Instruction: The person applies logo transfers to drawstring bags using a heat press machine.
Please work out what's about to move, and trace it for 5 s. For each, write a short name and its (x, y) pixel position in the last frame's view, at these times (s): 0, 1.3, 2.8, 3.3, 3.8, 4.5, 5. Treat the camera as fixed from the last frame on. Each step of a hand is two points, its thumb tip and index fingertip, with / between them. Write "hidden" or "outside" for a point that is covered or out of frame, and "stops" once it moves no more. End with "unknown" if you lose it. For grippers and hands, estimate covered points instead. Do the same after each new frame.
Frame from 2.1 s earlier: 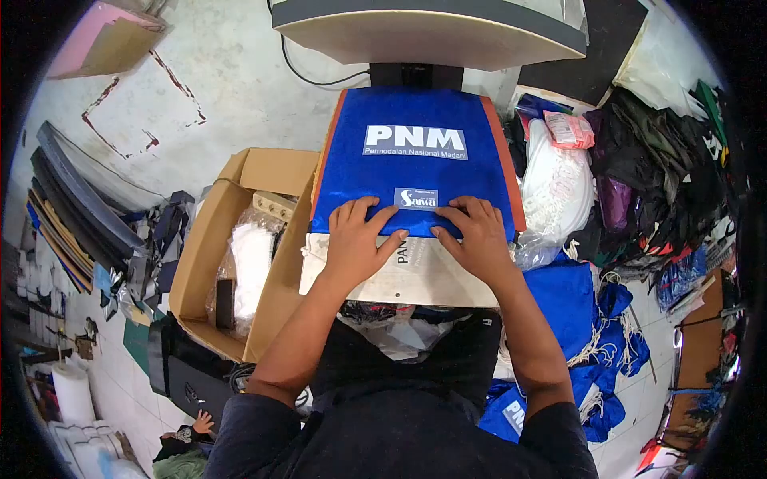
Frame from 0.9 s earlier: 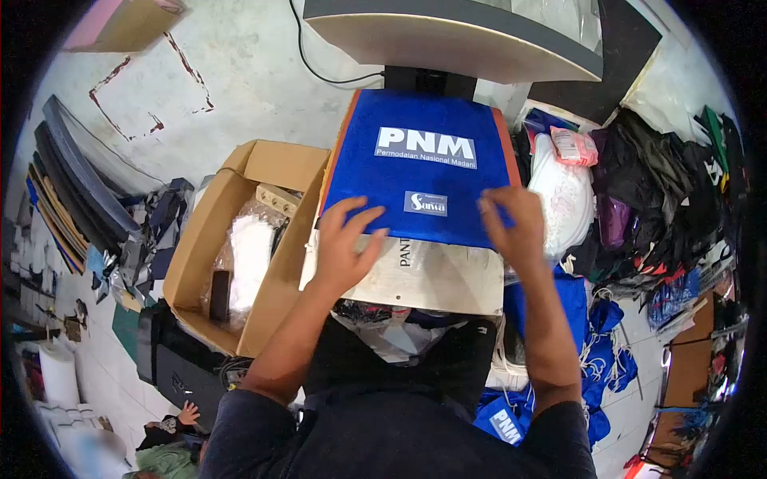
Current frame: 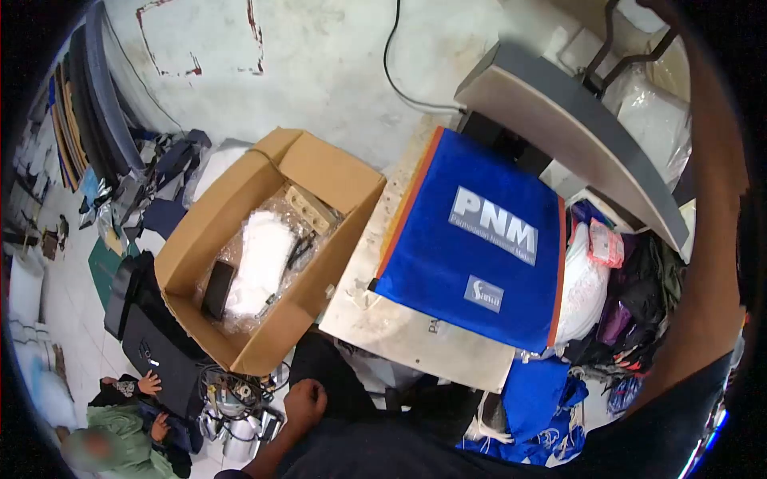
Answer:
heat press upper plate with handle: (575, 138) (473, 226) (489, 244) (485, 247) (486, 244) (493, 240) (497, 239)
left hand: (322, 391)/(318, 390) (579, 288)/(562, 287) unknown

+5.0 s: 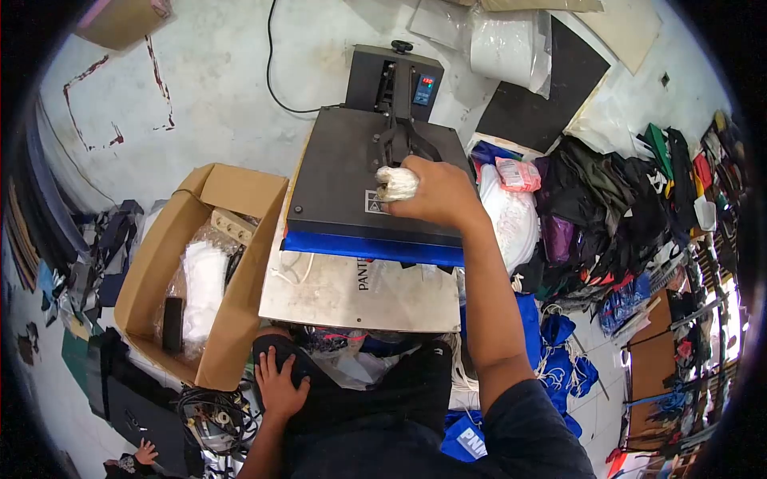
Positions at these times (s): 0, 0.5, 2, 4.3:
heat press upper plate with handle: (378, 177) (379, 176) (385, 175) (414, 84)
right hand: (394, 206)/(410, 182) (396, 205)/(412, 182) (407, 221)/(402, 183) (548, 82)/(562, 58)

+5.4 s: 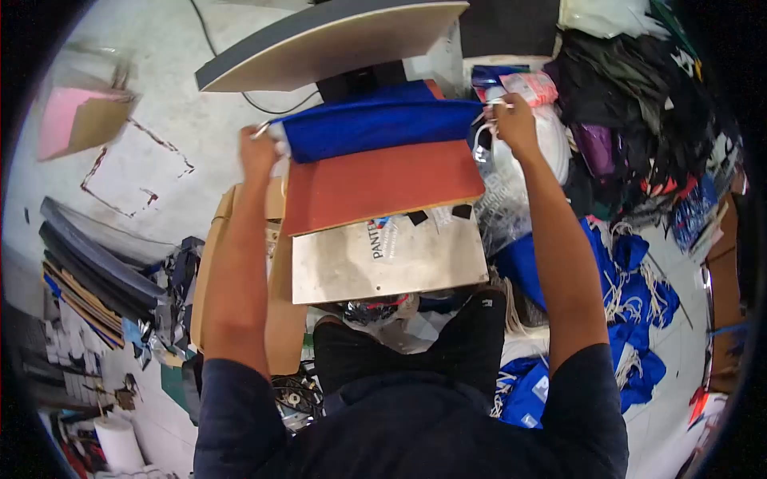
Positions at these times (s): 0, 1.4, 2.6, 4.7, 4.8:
blue drawstring bag with PNM logo: (378, 126) (415, 115) (437, 122) (562, 449) (538, 415)
left hand: (269, 129)/(263, 126) (281, 99)/(277, 98) (289, 127)/(293, 128) (341, 196)/(345, 191) (329, 207)/(333, 200)
right hand: (498, 105)/(501, 100) (509, 88)/(507, 86) (550, 130)/(547, 121) outside outside

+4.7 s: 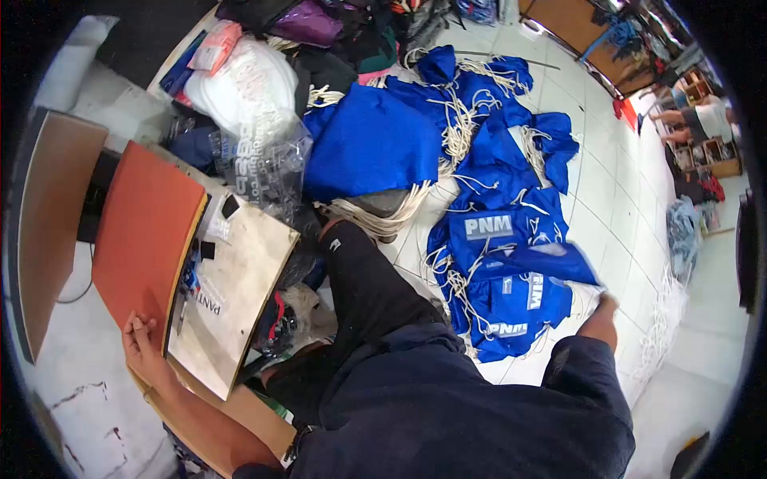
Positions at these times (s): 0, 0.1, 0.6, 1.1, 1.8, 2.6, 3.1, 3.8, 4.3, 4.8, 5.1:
blue drawstring bag with PNM logo: (539, 269) (482, 264) stops
plain blue drawstring bag: (374, 144) (374, 144) (365, 138) (372, 115) outside (120, 242) (269, 326) (276, 350) (213, 311) (184, 241) (201, 240)
left hand: (135, 323)/(136, 313) (141, 336)/(140, 326) (214, 308)/(213, 297) (306, 272)/(305, 264) (359, 185)/(331, 150) unknown
right hand: (608, 285)/(615, 291) (564, 298)/(573, 293) (392, 175)/(387, 166) (418, 58)/(419, 67) unknown

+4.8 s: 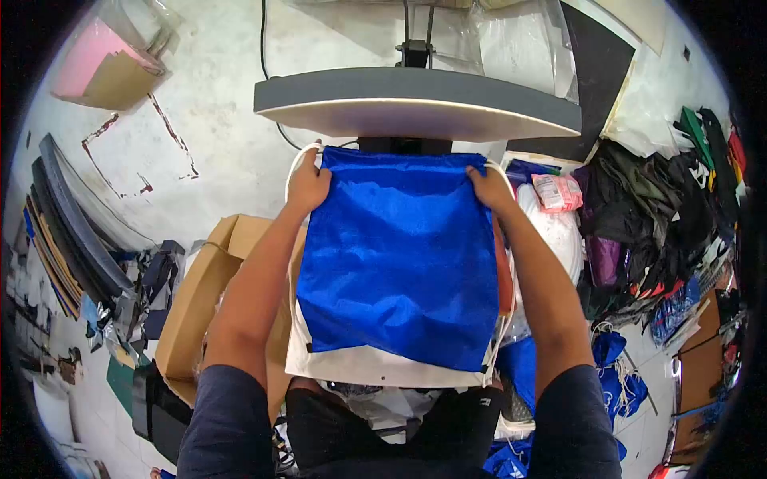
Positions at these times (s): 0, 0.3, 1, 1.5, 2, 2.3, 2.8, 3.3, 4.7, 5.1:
plain blue drawstring bag: (399, 257) (400, 263) (413, 274) (421, 274) (404, 259) (406, 238) (399, 250) (398, 253) (421, 267) (410, 262)
left hand: (326, 171)/(315, 147) (330, 179)/(322, 170) (332, 219)/(318, 213) (322, 215)/(318, 214) (329, 200)/(325, 191) (338, 179)/(340, 166) (329, 176)/(320, 174) (318, 313)/(313, 299) (320, 270)/(315, 246) (319, 227)/(322, 219)
right hand: (467, 166)/(467, 167) (457, 184)/(473, 182) (487, 367)/(496, 345) (539, 334)/(547, 328) (486, 221)/(494, 212) (491, 158)/(493, 165) (482, 183)/(487, 172) (498, 323)/(488, 317) (514, 313)/(514, 302) (514, 283)/(509, 296)

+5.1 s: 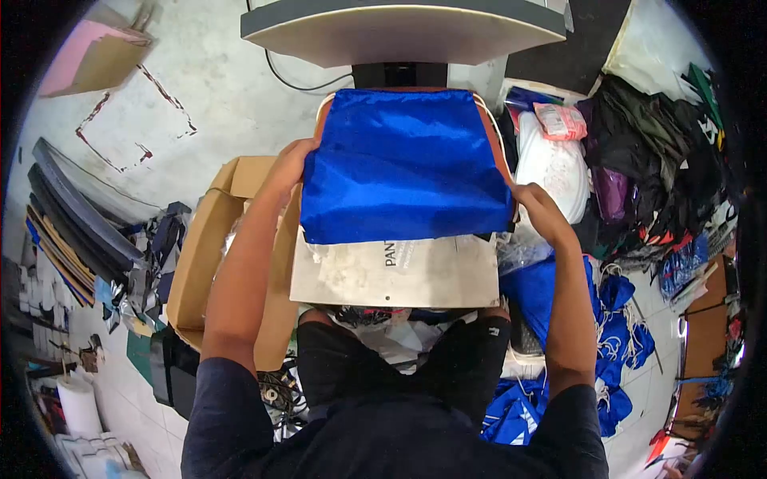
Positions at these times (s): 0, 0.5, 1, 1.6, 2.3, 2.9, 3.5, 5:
left hand: (313, 143)/(316, 138) (336, 103)/(336, 96) (342, 94)/(340, 84) (333, 88)/(339, 93) (331, 88)/(334, 90) (315, 160)/(313, 155) (331, 193)/(324, 172) (370, 102)/(349, 88)
right hand: (513, 187)/(511, 205) (466, 95)/(471, 94) (457, 85)/(464, 85) (484, 102)/(480, 113) (487, 118)/(488, 126) (499, 162)/(501, 173) (525, 228)/(524, 212) (437, 112)/(455, 96)

